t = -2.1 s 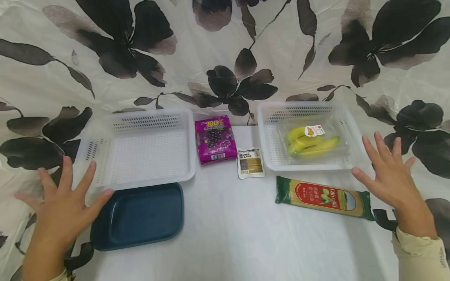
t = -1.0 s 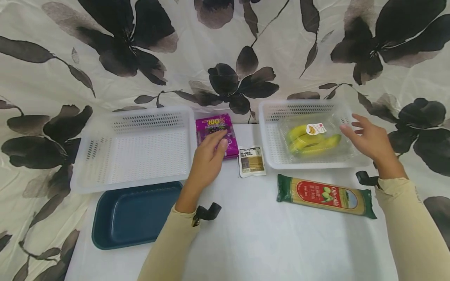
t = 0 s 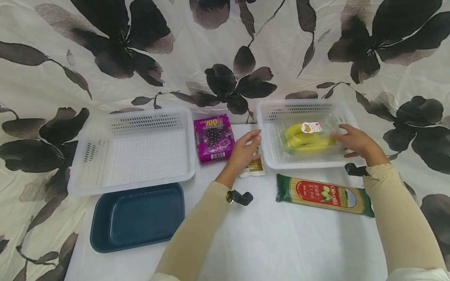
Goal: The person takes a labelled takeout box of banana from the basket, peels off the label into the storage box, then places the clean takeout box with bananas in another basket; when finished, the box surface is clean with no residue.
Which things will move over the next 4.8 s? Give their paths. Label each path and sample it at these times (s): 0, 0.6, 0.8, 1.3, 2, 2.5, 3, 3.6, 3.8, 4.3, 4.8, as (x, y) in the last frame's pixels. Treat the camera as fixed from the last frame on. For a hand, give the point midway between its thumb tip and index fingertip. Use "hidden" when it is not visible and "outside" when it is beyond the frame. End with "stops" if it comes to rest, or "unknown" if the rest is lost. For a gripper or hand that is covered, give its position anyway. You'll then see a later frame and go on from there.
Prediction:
clear plastic takeout box of bananas: (309, 137) (308, 137) (309, 135) (315, 130) (312, 144) (297, 175) (275, 199) (253, 205) (245, 211) (234, 204) (231, 202)
white banana sticker label: (311, 127) (309, 126) (309, 124) (317, 119) (315, 133) (298, 162) (275, 186) (251, 195) (243, 201) (230, 195) (228, 194)
right hand: (328, 129) (330, 128) (331, 126) (338, 124) (341, 139) (326, 163) (303, 183) (278, 193) (270, 196) (257, 192) (253, 189)

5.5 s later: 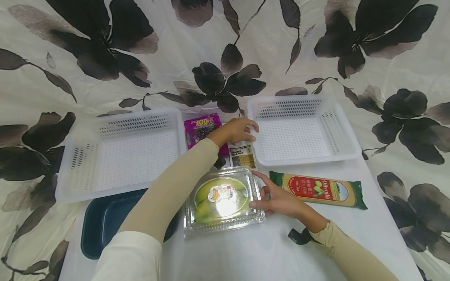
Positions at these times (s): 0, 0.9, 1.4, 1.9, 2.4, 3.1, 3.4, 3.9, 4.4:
left hand: (249, 136) (215, 149) (189, 185) (197, 196) stops
right hand: (244, 187) (243, 179) (220, 185) (209, 190) (210, 190) (207, 190) (209, 189) (212, 188) (211, 186)

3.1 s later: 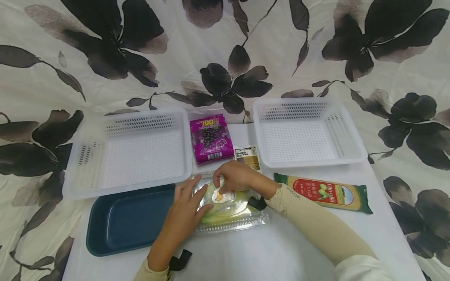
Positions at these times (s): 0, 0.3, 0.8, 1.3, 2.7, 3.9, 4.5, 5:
white banana sticker label: (223, 196) (224, 196) (226, 195) (227, 192) (179, 193) (137, 221) (136, 219) (142, 217)
left hand: (204, 195) (204, 195) (204, 195) (204, 195) (113, 191) (91, 208) stops
right hand: (212, 190) (214, 190) (217, 189) (216, 186) (172, 191) (130, 221) (130, 216) (133, 211)

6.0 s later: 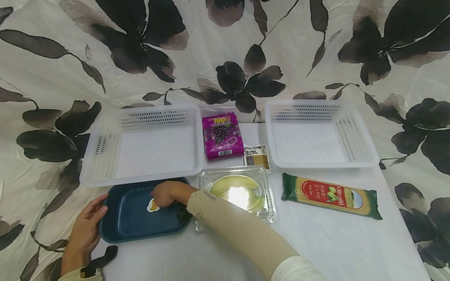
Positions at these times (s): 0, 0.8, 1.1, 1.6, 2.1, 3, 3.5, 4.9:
left hand: (105, 200) (104, 199) (105, 199) (106, 199) (102, 188) (197, 187) (200, 191) (187, 186)
right hand: (150, 200) (151, 203) (150, 207) (169, 199) (226, 175) (264, 180) (261, 183) (262, 165)

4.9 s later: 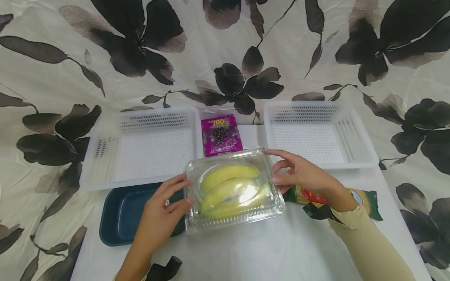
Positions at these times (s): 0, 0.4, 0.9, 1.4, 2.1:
clear plastic takeout box of bananas: (233, 191) (195, 162) (159, 143) (148, 142) (148, 149)
left hand: (186, 188) (144, 158) (110, 133) (108, 138) (111, 144)
right hand: (260, 166) (228, 143) (187, 130) (170, 131) (165, 142)

